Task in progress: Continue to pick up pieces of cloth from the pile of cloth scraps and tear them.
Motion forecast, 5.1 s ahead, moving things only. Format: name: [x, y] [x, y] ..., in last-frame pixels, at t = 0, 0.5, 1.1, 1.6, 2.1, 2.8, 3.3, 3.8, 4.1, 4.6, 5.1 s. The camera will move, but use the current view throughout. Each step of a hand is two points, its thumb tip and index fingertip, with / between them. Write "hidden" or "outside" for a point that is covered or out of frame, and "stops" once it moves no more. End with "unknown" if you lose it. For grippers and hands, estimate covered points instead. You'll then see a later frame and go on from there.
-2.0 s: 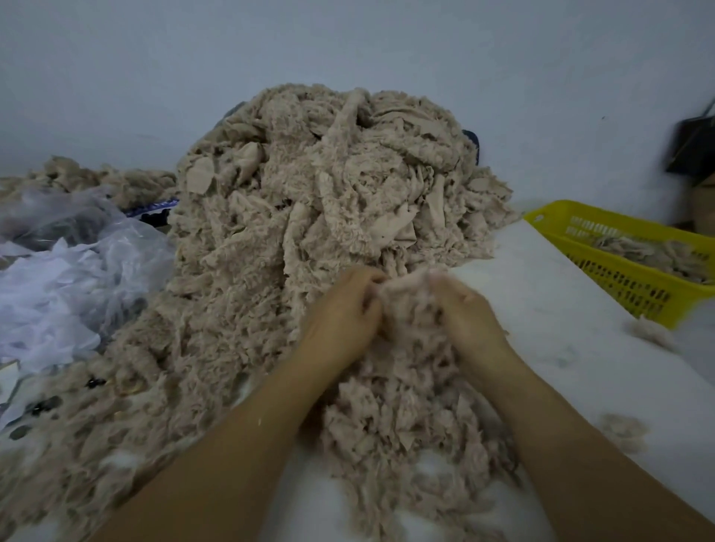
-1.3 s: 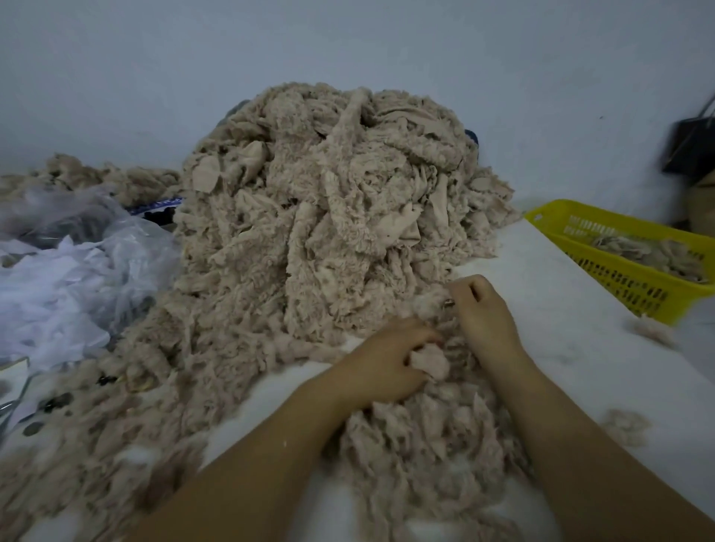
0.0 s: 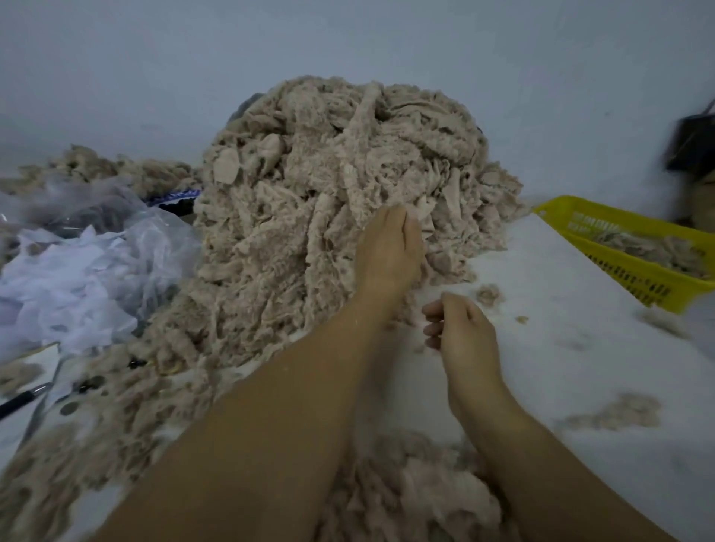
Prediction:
beige fuzzy cloth piece: hidden hidden [399, 232] [404, 274] [419, 307] [399, 273] [409, 238] [406, 284] [385, 291] [405, 303] [365, 305]
left hand: [403, 216]/[407, 235] [325, 249]/[333, 245] [373, 308]/[376, 285] [344, 237]/[347, 247] [423, 287]/[436, 330] [312, 245]/[341, 258] [236, 262]/[227, 263] [391, 250]/[410, 261] [348, 235]/[382, 242] [329, 244]/[341, 256] [348, 241]/[381, 256]
right hand: [443, 295]/[425, 311] [398, 295]/[402, 299] [434, 202]/[417, 219] [447, 277]/[460, 291] [424, 269]/[422, 317] [466, 251]/[442, 261] [497, 241]/[472, 243] [415, 260]/[389, 288] [405, 266]/[402, 289] [494, 242]/[474, 281] [405, 266]/[395, 294]

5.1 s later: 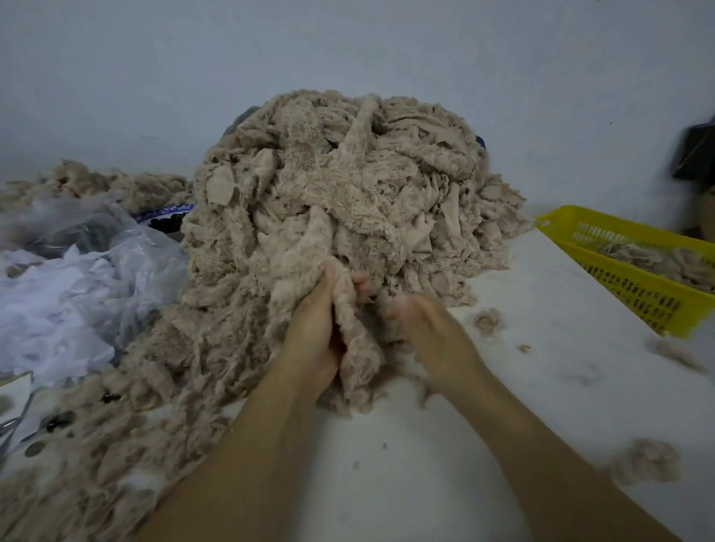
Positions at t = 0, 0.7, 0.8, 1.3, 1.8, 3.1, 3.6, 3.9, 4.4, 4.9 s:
beige fuzzy cloth piece: [355, 335] [374, 314] [432, 287] [389, 340] [404, 346] [404, 338] [419, 337] [422, 333] [415, 332] [408, 325]
left hand: [337, 265]/[372, 283] [259, 286]/[266, 269] [223, 291]/[225, 277] [346, 274]/[366, 279] [401, 323]/[405, 350] [377, 281]/[398, 289] [405, 312]/[415, 322] [393, 323]/[391, 308] [395, 287]/[411, 299] [290, 291]/[307, 294]
right hand: [396, 296]/[387, 324] [409, 295]/[399, 301] [457, 271]/[447, 287] [384, 343]/[381, 358] [405, 292]/[386, 311] [427, 282]/[410, 293] [448, 285]/[430, 288] [442, 278]/[421, 288] [431, 277]/[413, 285] [438, 274]/[413, 280]

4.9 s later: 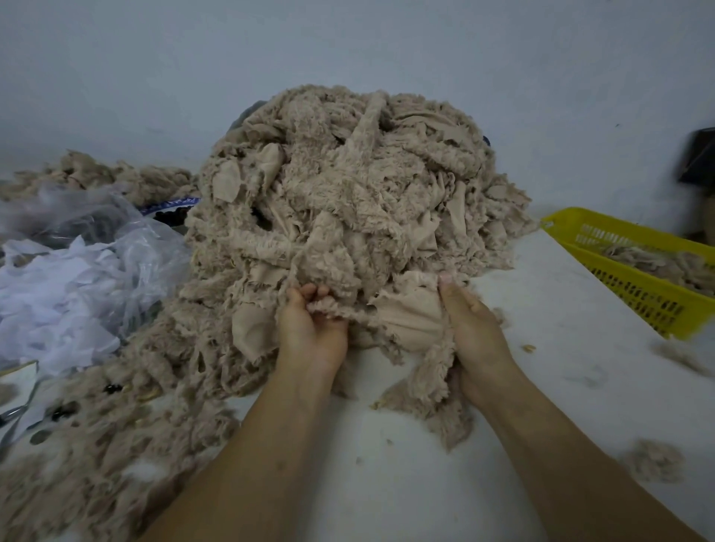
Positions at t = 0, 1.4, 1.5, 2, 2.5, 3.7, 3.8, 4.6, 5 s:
beige fuzzy cloth piece: [413, 322] [384, 313] [378, 301] [350, 273] [413, 341] [397, 315] [401, 322] [378, 302] [296, 267]
left hand: [296, 286]/[313, 289] [367, 268]/[388, 275] [352, 263]/[376, 265] [285, 261]/[305, 250] [418, 304]/[417, 329] [387, 290]/[405, 300] [388, 296]/[400, 310] [360, 277]/[372, 281] [322, 272]/[319, 263]
right hand: [444, 271]/[419, 277] [476, 267]/[460, 278] [445, 267]/[438, 267] [424, 295]/[432, 310] [423, 281]/[394, 300] [427, 293]/[430, 263] [427, 301]/[435, 255] [457, 266]/[447, 300] [477, 282]/[488, 308]

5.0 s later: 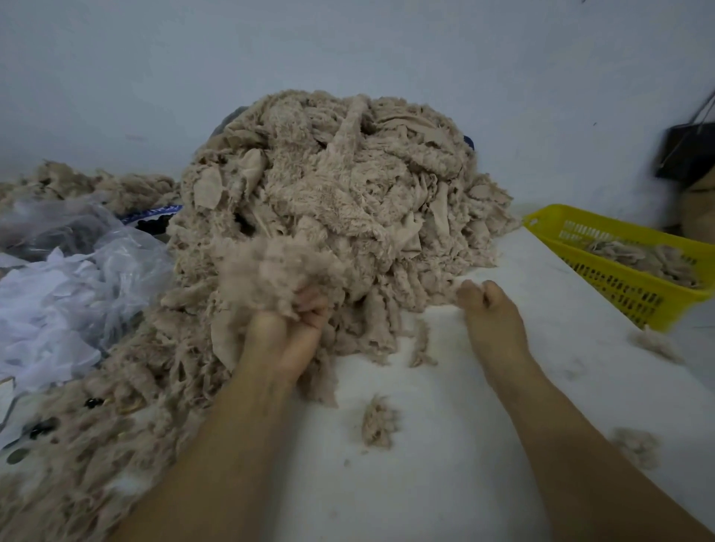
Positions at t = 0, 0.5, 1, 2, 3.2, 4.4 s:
beige fuzzy cloth piece: [279, 274] [378, 310] [425, 290] [409, 309] [572, 258] hidden
left hand: [306, 278]/[303, 269] [383, 303]/[383, 288] [313, 270]/[314, 257] [412, 309]/[387, 255] [350, 284]/[343, 249] [422, 333]/[400, 369]
right hand: [461, 283]/[473, 308] [384, 306]/[381, 302] [473, 267]/[471, 270] [433, 273]/[436, 283] [550, 250]/[517, 252] [453, 268]/[416, 285]

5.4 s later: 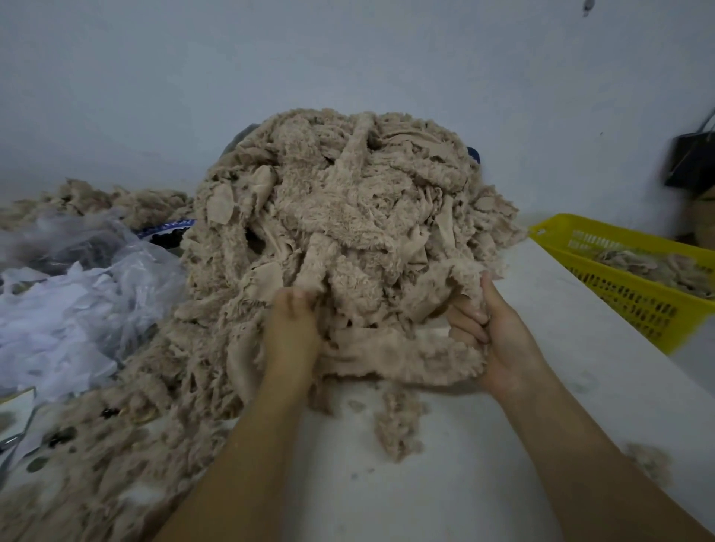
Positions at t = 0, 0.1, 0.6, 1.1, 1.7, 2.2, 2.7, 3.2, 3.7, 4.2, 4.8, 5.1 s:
beige fuzzy cloth scrap: [430, 341] [458, 335] [413, 350] [391, 311] [413, 320] [412, 336] [371, 318] [371, 320] [318, 304] [368, 319] [338, 305] [374, 322]
left hand: [297, 290]/[310, 299] [289, 290]/[302, 301] [387, 288]/[425, 315] [310, 284]/[329, 279] [416, 311]/[411, 279] [391, 329]/[422, 308] [341, 300]/[365, 292] [356, 305]/[371, 299] [293, 290]/[314, 279] [349, 299]/[365, 294] [319, 291]/[340, 278] [369, 306]/[387, 303]
right hand: [483, 272]/[482, 319] [496, 270]/[489, 313] [406, 306]/[399, 321] [447, 291]/[451, 308] [439, 287]/[408, 284] [424, 296]/[396, 307] [493, 287]/[484, 308] [403, 307]/[398, 316] [477, 280]/[477, 312] [396, 308]/[402, 336] [428, 288]/[430, 327] [378, 315]/[372, 331]

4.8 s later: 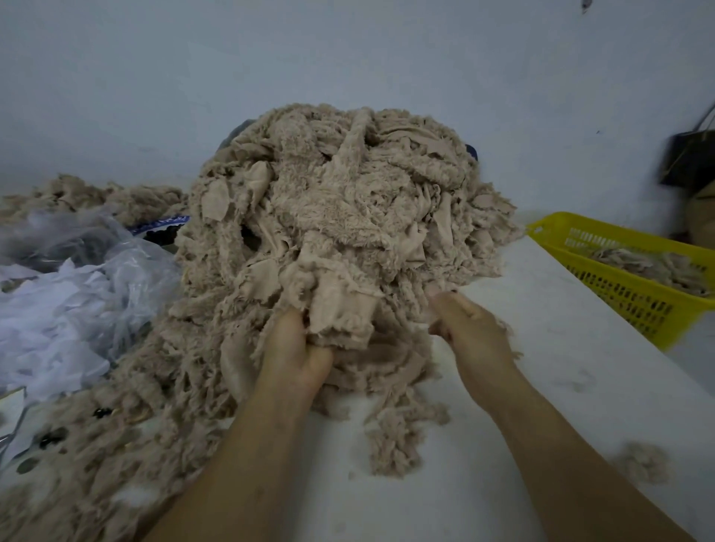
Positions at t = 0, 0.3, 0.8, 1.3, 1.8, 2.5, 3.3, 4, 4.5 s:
beige fuzzy cloth scrap: [335, 302] [372, 318] [585, 259] hidden hidden hidden hidden hidden hidden
long beige fuzzy cloth strip: [316, 246] [316, 246] [316, 246] [314, 253] [406, 254] [393, 245] [383, 255] [382, 268] [373, 270]
left hand: [316, 288]/[337, 274] [367, 302]/[384, 300] [351, 297]/[367, 294] [314, 300]/[291, 277] [435, 366]/[415, 379] [372, 311]/[370, 337] [390, 305]/[397, 307] [398, 319]/[411, 337] [359, 292]/[376, 289]
right hand: [426, 284]/[428, 323] [376, 310]/[369, 328] [521, 270]/[476, 280] [397, 330]/[396, 352] [403, 303]/[386, 315] [461, 288]/[449, 297] [405, 299]/[395, 323] [394, 303]/[383, 318] [392, 312]/[411, 350]

